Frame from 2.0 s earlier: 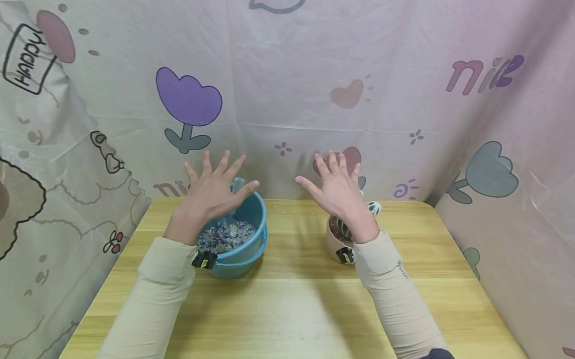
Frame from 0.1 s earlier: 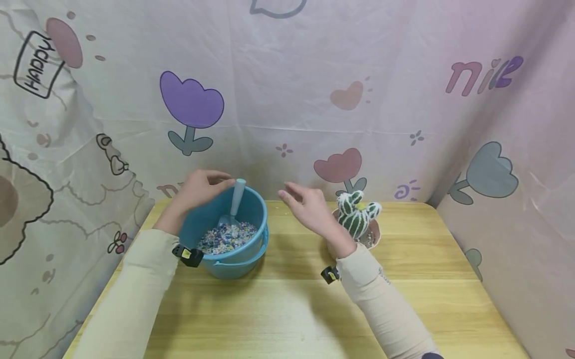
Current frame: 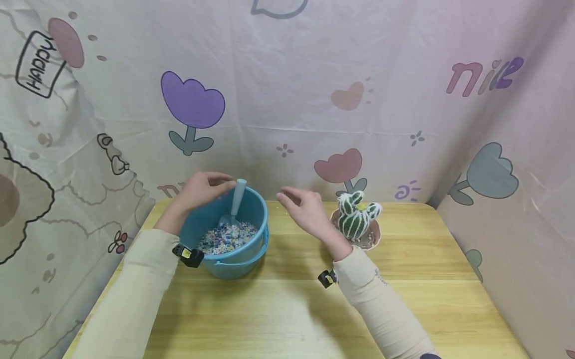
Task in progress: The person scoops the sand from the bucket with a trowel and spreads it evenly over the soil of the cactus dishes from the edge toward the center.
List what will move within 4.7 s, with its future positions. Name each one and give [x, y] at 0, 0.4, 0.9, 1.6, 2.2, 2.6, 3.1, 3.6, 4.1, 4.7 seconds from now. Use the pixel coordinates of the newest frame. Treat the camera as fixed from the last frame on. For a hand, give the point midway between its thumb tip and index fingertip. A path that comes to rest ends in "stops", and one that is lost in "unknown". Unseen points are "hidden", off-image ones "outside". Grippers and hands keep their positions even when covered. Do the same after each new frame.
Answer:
light blue plastic trowel: [234, 210] [231, 214] [231, 215] [232, 218] [232, 215] [217, 212] [205, 212] [203, 210] [207, 210] [211, 211]
left hand: [226, 183] [229, 194] [232, 198] [236, 198] [234, 202] [217, 198] [205, 198] [203, 195] [204, 194] [211, 188]
right hand: [272, 192] [260, 208] [259, 212] stops

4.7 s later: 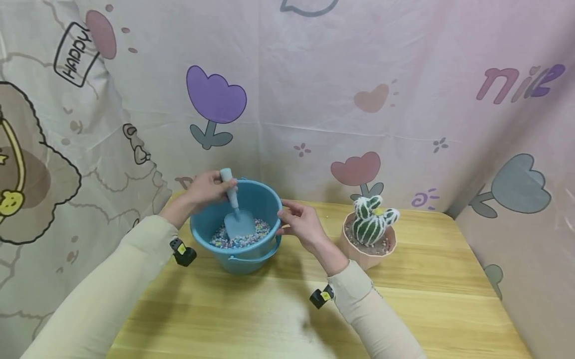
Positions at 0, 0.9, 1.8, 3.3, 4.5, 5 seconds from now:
left hand: [228, 183] [225, 193] [225, 196] [226, 195] [221, 186] [213, 180]

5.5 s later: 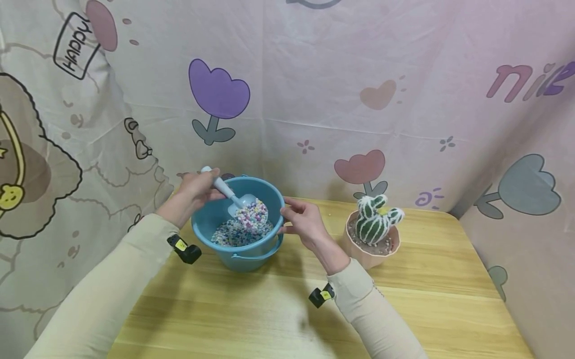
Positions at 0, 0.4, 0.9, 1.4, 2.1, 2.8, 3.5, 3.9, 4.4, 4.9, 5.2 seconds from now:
light blue plastic trowel: [235, 198] [237, 195] [243, 190] [262, 185] [294, 187] [314, 191] [322, 197] [324, 199] stops
left hand: [203, 171] [206, 170] [209, 166] [228, 162] [261, 162] [286, 165] [296, 171] [298, 173] [300, 173] [302, 174] [305, 174]
right hand: [274, 205] [274, 205] [276, 205] [292, 207] [323, 216] [378, 226] [400, 229] [397, 232] stops

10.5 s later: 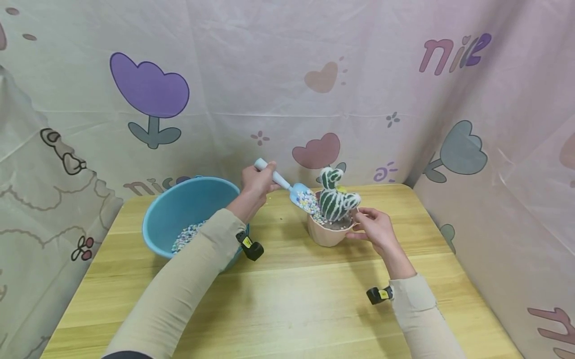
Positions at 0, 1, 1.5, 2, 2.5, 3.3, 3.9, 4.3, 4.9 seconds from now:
left hand: [267, 164] [266, 164] [268, 164] [270, 163] [271, 164] [277, 167] stops

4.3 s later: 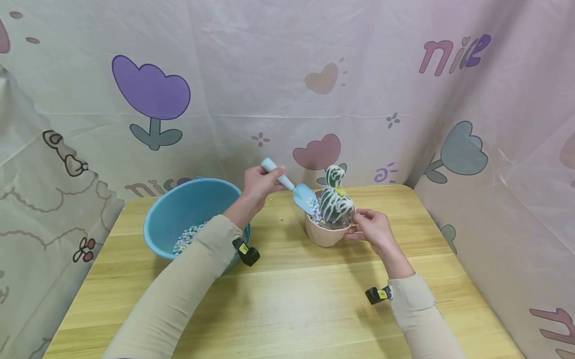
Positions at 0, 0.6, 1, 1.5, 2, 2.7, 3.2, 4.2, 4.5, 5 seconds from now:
light blue plastic trowel: [293, 188] [294, 189] [295, 191] [296, 192] [293, 191] [294, 192] [296, 190] [276, 178] [241, 173] [193, 176]
left hand: [276, 168] [280, 169] [280, 170] [281, 172] [279, 170] [280, 170] [284, 170] [260, 148] [217, 141] [171, 143]

